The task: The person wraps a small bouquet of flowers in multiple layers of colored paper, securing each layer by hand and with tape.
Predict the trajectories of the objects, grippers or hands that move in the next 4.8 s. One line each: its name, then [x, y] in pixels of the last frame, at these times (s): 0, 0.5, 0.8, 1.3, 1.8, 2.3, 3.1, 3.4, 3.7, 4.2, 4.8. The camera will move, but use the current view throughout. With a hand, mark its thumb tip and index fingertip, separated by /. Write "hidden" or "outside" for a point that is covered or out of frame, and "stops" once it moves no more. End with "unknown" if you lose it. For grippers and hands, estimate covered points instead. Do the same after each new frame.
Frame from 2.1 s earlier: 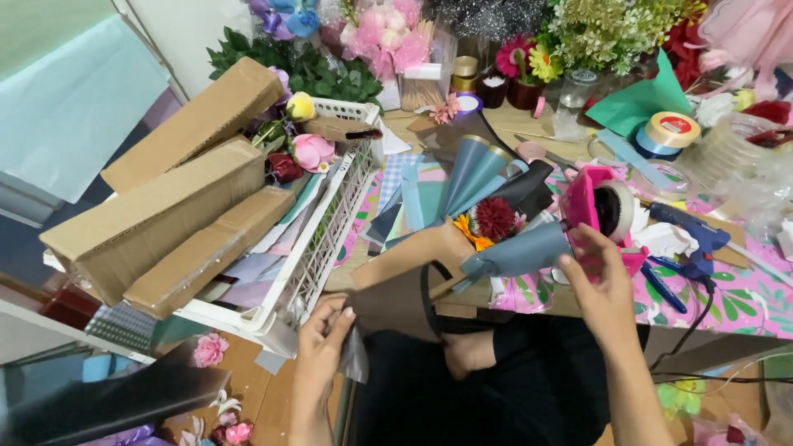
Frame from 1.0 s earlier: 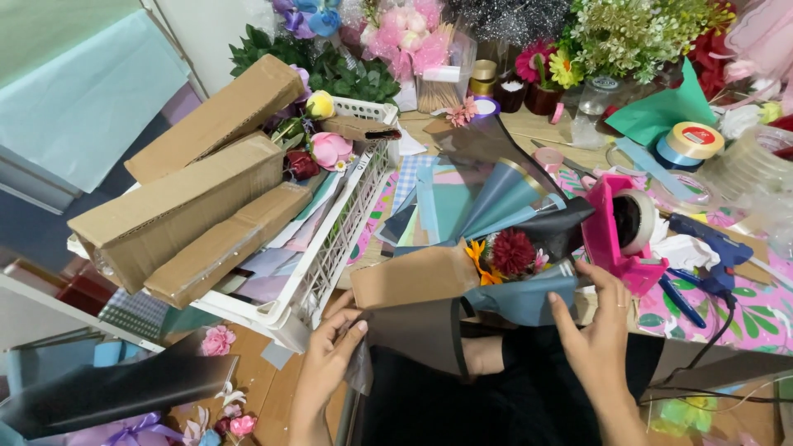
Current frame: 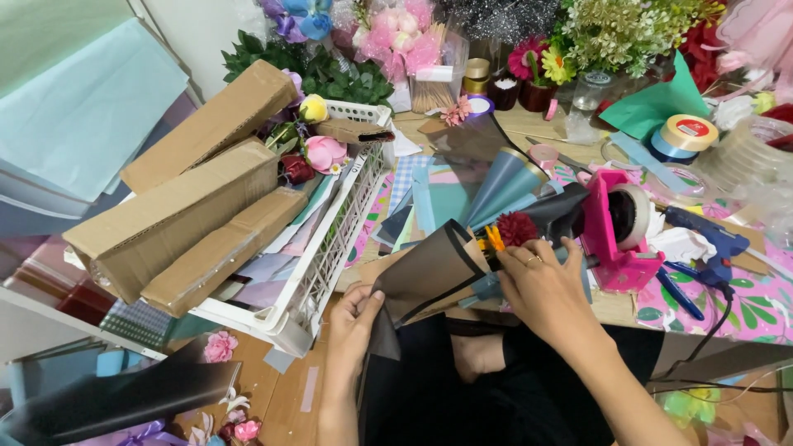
translucent black wrapping paper: [425, 273] [422, 268] [386, 298] [354, 295] [377, 297] [391, 298] [473, 306] [496, 319] [502, 312] [505, 316] [522, 324]
left hand: [379, 293]/[388, 293] [378, 287]/[385, 283] [351, 310]/[357, 313] [323, 315]/[334, 307] [338, 310]/[350, 303] [341, 302]/[347, 297] [401, 314]/[407, 310] [423, 320]/[429, 317] [444, 318]/[449, 316] [441, 316]/[448, 315] [461, 328]/[470, 330]
right hand: [501, 273]/[501, 254] [490, 307]/[476, 278] [484, 300]/[473, 278] [491, 288]/[474, 280] [480, 287]/[469, 285] [525, 294]/[507, 285] [512, 338]/[502, 307] [485, 338]/[483, 306] [498, 326]/[492, 294] [497, 333]/[496, 307] [509, 331]/[502, 305]

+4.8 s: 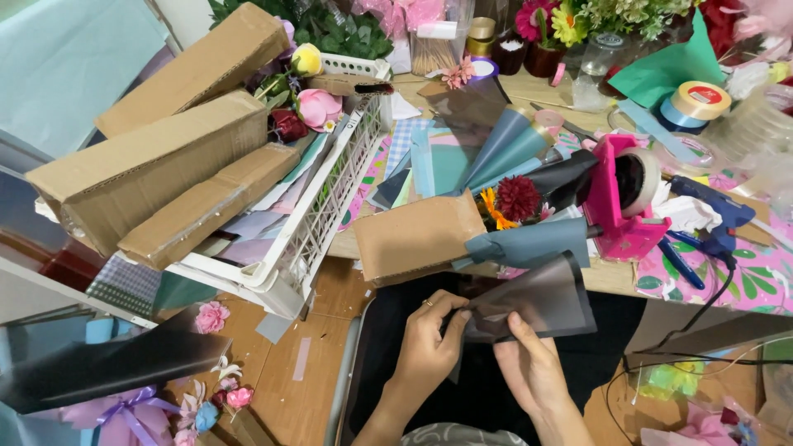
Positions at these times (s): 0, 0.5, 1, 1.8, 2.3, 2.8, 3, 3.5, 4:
translucent black wrapping paper: [527, 306] [503, 308] [495, 307] [451, 265] [437, 258] [371, 243] [391, 245] [405, 267] [400, 267]
left hand: [464, 309]/[473, 310] [448, 307]/[457, 311] [437, 301]/[443, 305] [399, 279]/[407, 285] [384, 277]/[393, 273] [343, 270]/[350, 267] [359, 272]/[366, 265] [358, 284]/[368, 285] [349, 279]/[359, 280]
right hand: [512, 312]/[505, 286] [547, 294]/[534, 284] [549, 301]/[539, 289] [534, 305]/[521, 301] [531, 307]/[520, 303] [517, 306]/[507, 300] [509, 301]/[499, 286] [482, 287]/[483, 231] [487, 267]/[483, 222]

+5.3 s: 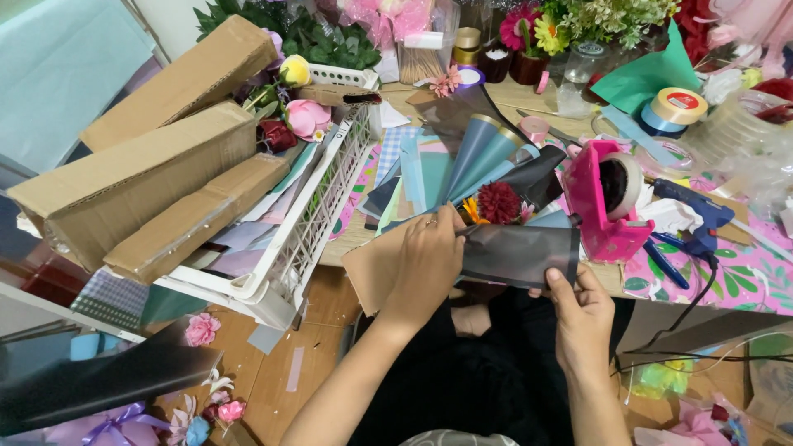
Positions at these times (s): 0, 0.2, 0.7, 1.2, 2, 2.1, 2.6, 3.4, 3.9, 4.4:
translucent black wrapping paper: [518, 255] [518, 255] [519, 254] [518, 256] [520, 249] [521, 247] [523, 242] [525, 236] [534, 236] [534, 234]
left hand: [462, 241]/[459, 232] [461, 234]/[458, 221] [458, 270]/[469, 240] [475, 263]/[469, 248] [473, 255]/[468, 256] [474, 254]/[469, 255] [480, 253]/[474, 246] [478, 247]/[474, 242] [481, 249]/[481, 245] [488, 251]/[479, 247]
right hand: [553, 269]/[549, 263] [546, 274]/[546, 256] [524, 275]/[528, 247] [529, 258]/[523, 238] [542, 250]/[539, 232] [543, 250]/[539, 231] [526, 251]/[527, 233] [642, 199]/[641, 223] [655, 200]/[654, 209] [642, 267]/[644, 276]

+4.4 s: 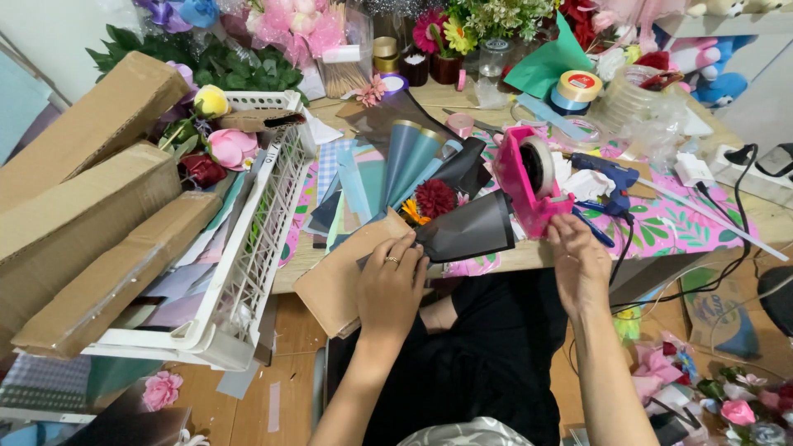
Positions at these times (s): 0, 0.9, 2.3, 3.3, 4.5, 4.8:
translucent black wrapping paper: [465, 230] [466, 234] [485, 234] [476, 234] [450, 246] [452, 249]
short strip of clear tape: [558, 204] [563, 209] [413, 250] [402, 251] [403, 272] [407, 273]
right hand: [566, 242]/[568, 250] [564, 216]/[579, 226] [437, 242]/[440, 245] [432, 240]/[437, 243] [439, 272]/[454, 274] [437, 270]/[456, 277]

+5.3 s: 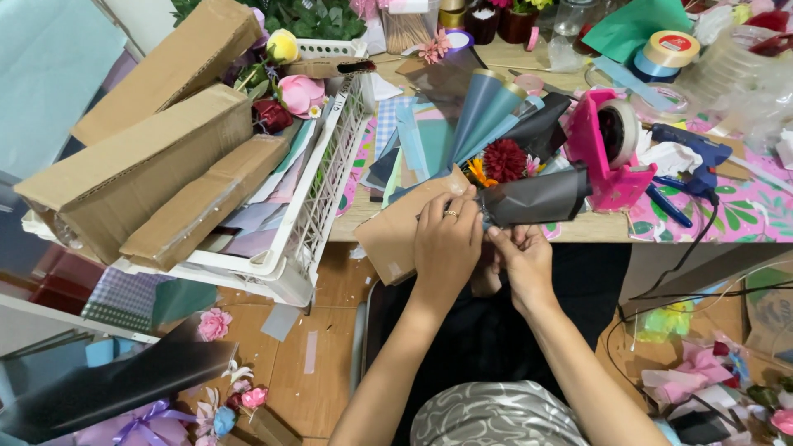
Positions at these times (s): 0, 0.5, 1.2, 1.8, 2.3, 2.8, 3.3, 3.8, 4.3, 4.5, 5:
translucent black wrapping paper: [530, 199] [528, 197] [535, 208] [497, 212] stops
pink tape dispenser: [610, 149] [610, 149] [610, 149] [610, 149] [601, 155] [595, 157] [611, 157] [612, 156] [618, 154] [617, 152] [590, 150]
long strip of clear tape: hidden hidden hidden hidden [629, 176] [688, 235] [660, 301] [658, 290] [669, 290] [668, 293] [678, 289]
left hand: [481, 212]/[474, 211] [493, 223]/[480, 185] [488, 238]/[480, 193] [541, 235]/[539, 177] [613, 211]/[601, 198] [617, 205]/[600, 197] [641, 222]/[629, 237] [657, 200]/[654, 231] [661, 203]/[663, 235] [649, 214]/[649, 244] [703, 203]/[687, 231]
right hand: [491, 230]/[513, 238] [490, 224]/[507, 241] [609, 239]/[624, 230] [680, 227]/[693, 214] [630, 178]/[644, 161] [731, 278]/[752, 258] [682, 351]/[671, 357] [680, 351]/[672, 357] [698, 354]/[688, 364] [695, 356]/[687, 364] [681, 331]/[672, 314]

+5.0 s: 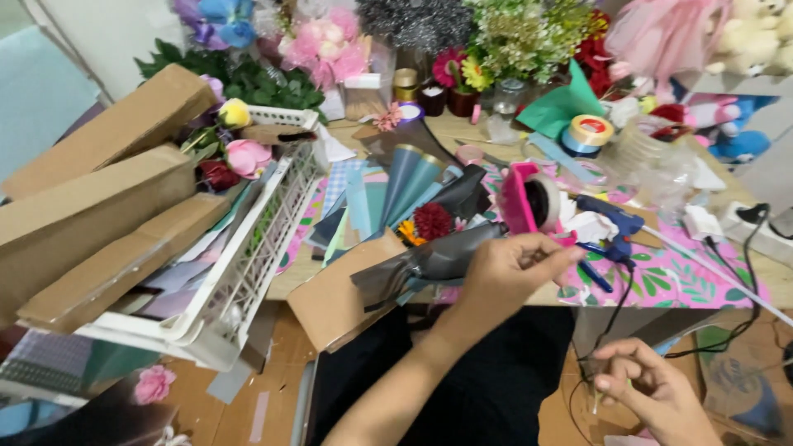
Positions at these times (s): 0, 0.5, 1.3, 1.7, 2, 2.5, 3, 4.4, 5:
translucent black wrapping paper: [436, 259] [436, 259] [436, 259] [436, 259] [436, 259] [436, 259] [451, 250] [460, 299] [423, 303]
bouquet with blue paper and cardboard base: [410, 234] [410, 234] [410, 234] [410, 234] [410, 234] [410, 234] [406, 225] [410, 290] [378, 298]
long strip of clear tape: [585, 328] [401, 258] [399, 254] [401, 249] [404, 255] [407, 251] [402, 259] [430, 331] [394, 350]
left hand: [581, 253]/[573, 275] [364, 210]/[357, 220] [363, 217]/[364, 228] [363, 217]/[365, 239] [362, 218]/[366, 237] [368, 216]/[371, 228] [358, 210]/[340, 238] [392, 301]/[410, 302] [403, 297]/[408, 300]
right hand: [600, 370]/[594, 354] [433, 294]/[433, 296] [424, 287]/[424, 286] [428, 270]/[428, 271] [432, 285]/[432, 284] [423, 277]/[425, 276] [438, 279]/[443, 295] [447, 307]/[447, 297] [460, 313]/[457, 294]

